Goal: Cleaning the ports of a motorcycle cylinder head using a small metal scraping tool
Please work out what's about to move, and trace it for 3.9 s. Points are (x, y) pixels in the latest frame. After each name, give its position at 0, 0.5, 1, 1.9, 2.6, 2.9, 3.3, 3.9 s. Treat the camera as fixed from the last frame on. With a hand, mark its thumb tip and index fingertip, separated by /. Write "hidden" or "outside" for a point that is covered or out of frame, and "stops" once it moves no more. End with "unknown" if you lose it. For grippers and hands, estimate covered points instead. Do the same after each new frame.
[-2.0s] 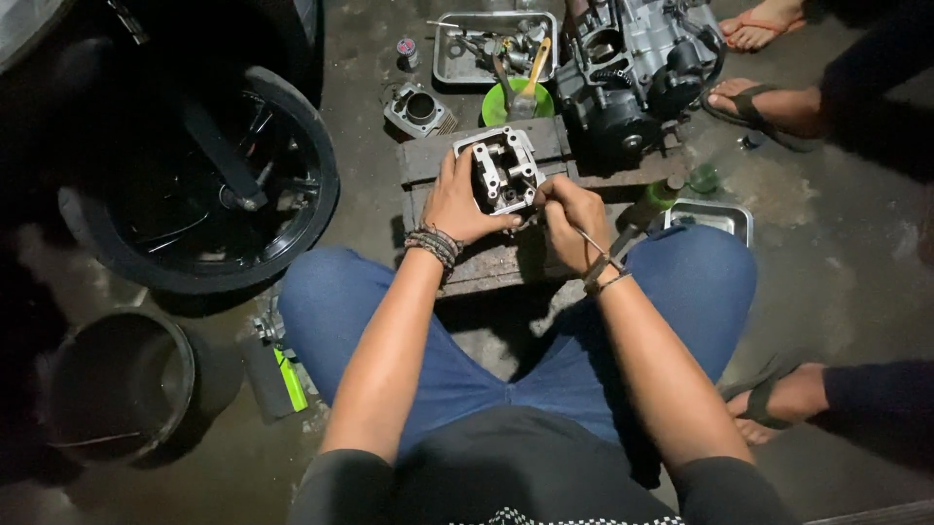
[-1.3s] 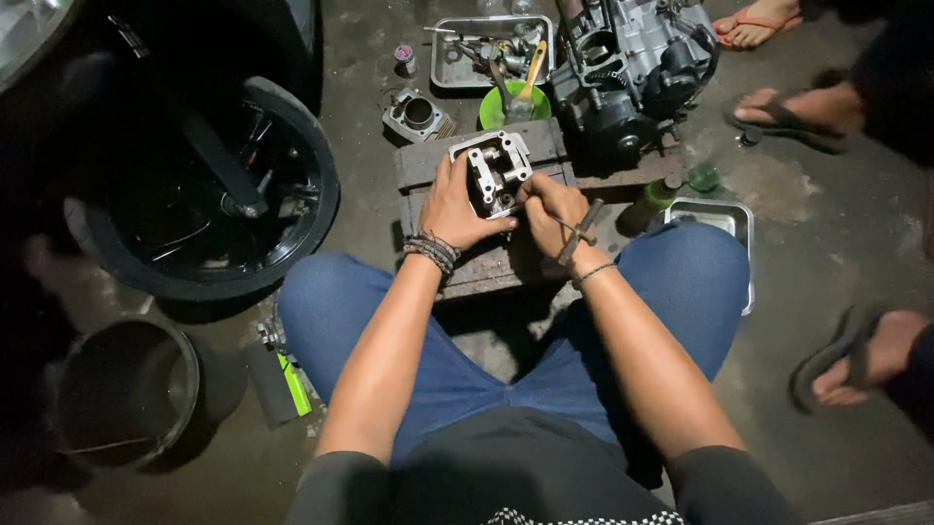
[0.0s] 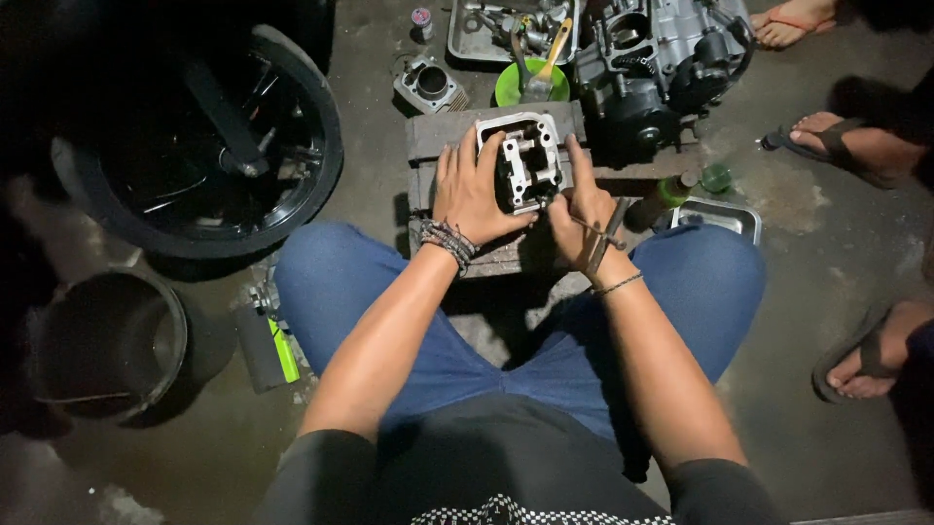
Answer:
T-handle metal scraping tool: (581, 223) (586, 213) (585, 211) (597, 203) (585, 211) stops

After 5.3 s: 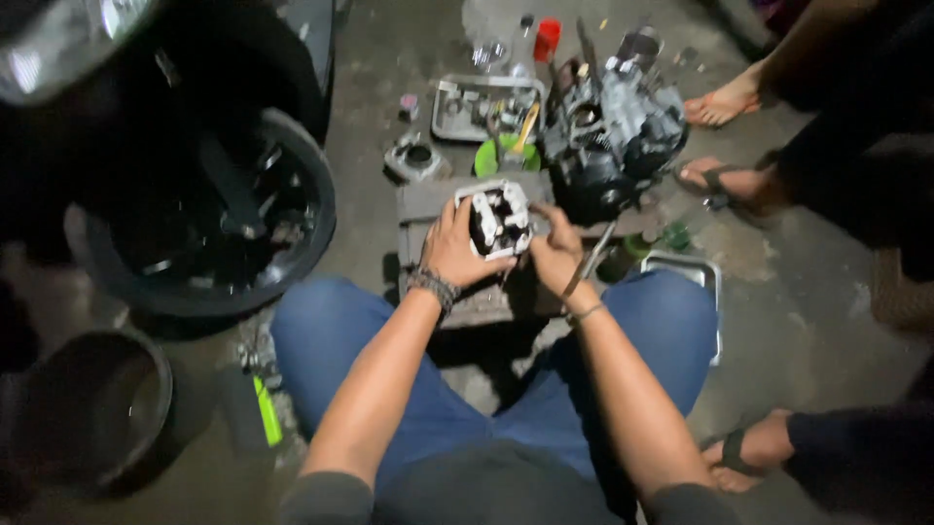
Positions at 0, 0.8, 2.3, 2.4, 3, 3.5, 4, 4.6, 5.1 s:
T-handle metal scraping tool: (560, 249) (566, 245) (547, 261) (553, 258) (552, 259) (557, 252) (548, 258) (544, 267) (544, 281)
right hand: (536, 240)/(534, 207) (535, 240)/(524, 204) (530, 244)/(523, 205) (535, 244)/(536, 196) (531, 250)/(544, 193) (525, 241)/(537, 186) (529, 241)/(526, 193) (523, 246)/(516, 202) (525, 256)/(514, 211)

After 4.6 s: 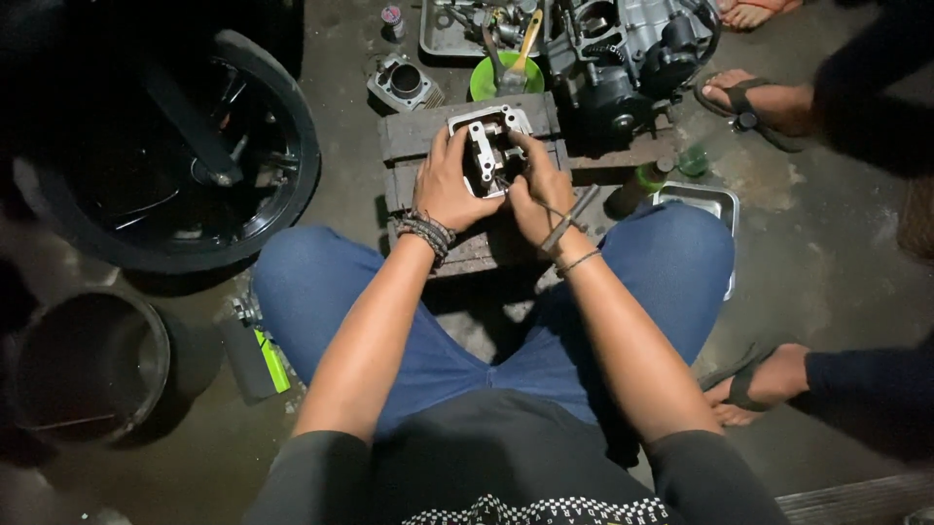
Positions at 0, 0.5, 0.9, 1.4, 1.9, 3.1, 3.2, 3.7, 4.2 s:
T-handle metal scraping tool: (543, 206) (544, 221) (535, 225) (535, 233) (534, 232) (518, 238) (518, 243) (520, 238) (535, 229)
right hand: (521, 183)/(512, 132) (522, 194)/(509, 142) (514, 191)/(501, 146) (512, 201)/(502, 153) (513, 195)/(504, 150) (506, 207)/(514, 146) (506, 209)/(514, 149) (507, 201)/(512, 145) (515, 195)/(515, 144)

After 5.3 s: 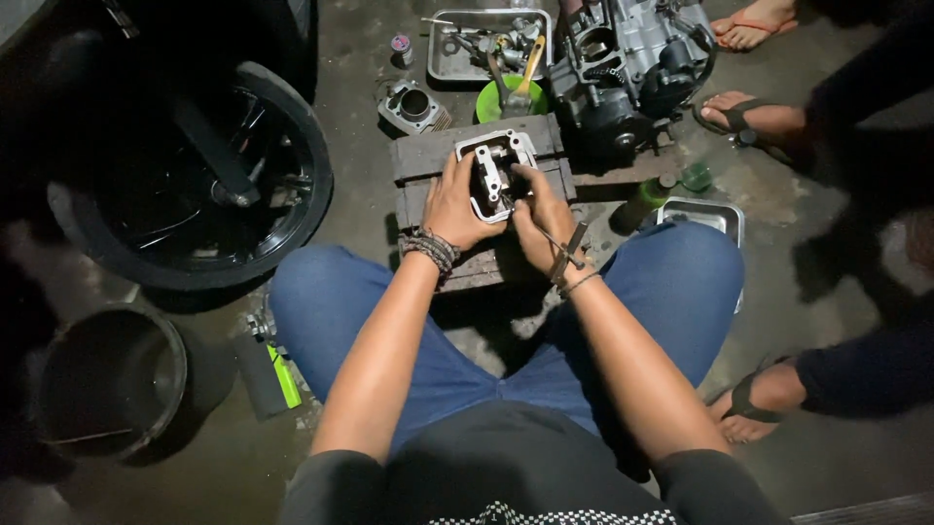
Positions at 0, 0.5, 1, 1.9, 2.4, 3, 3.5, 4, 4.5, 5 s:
T-handle metal scraping tool: (546, 233) (551, 234) (556, 222) (552, 227) (524, 240) (540, 237) (539, 240) (514, 244) (506, 242) (520, 242)
left hand: (507, 225)/(475, 150) (509, 226)/(473, 149) (508, 226)/(474, 150) (504, 227)/(469, 150) (498, 219)/(467, 148) (505, 225)/(470, 152) (503, 227)/(475, 154) (498, 221)/(474, 157) (480, 221)/(468, 154) (503, 229)/(470, 160)
right hand: (525, 207)/(515, 167) (524, 210)/(514, 206) (532, 201)/(521, 198) (523, 205)/(513, 201) (506, 207)/(499, 203) (515, 211)/(508, 213) (515, 209)/(509, 207) (498, 216)/(500, 209) (491, 218)/(493, 211) (502, 214)/(497, 215)

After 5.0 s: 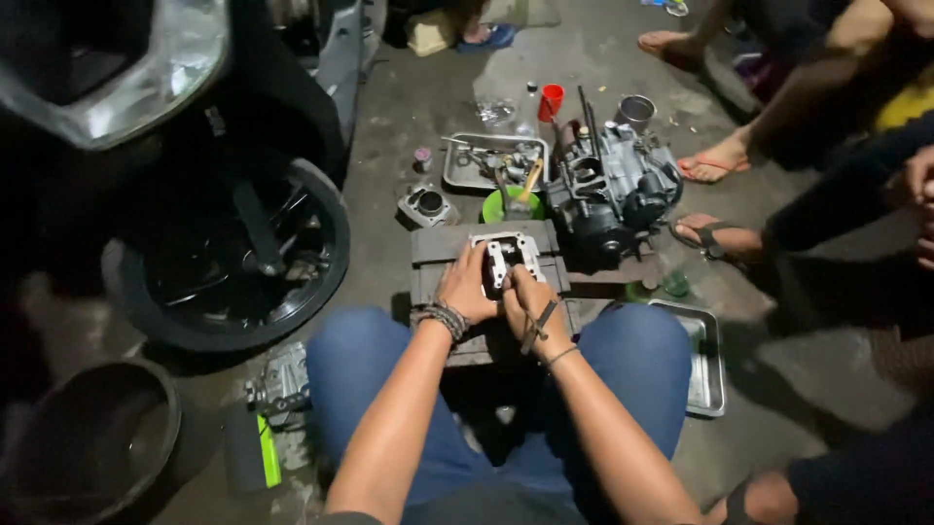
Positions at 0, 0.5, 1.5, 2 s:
T-handle metal scraping tool: (528, 314) (525, 305) (539, 322) (583, 320)
left hand: (511, 303)/(484, 242) (503, 300)/(481, 245) (504, 310)/(481, 242) (507, 313)/(468, 225)
right hand: (513, 288)/(509, 289) (507, 285)/(503, 284) (519, 295)/(513, 293) (561, 287)/(551, 278)

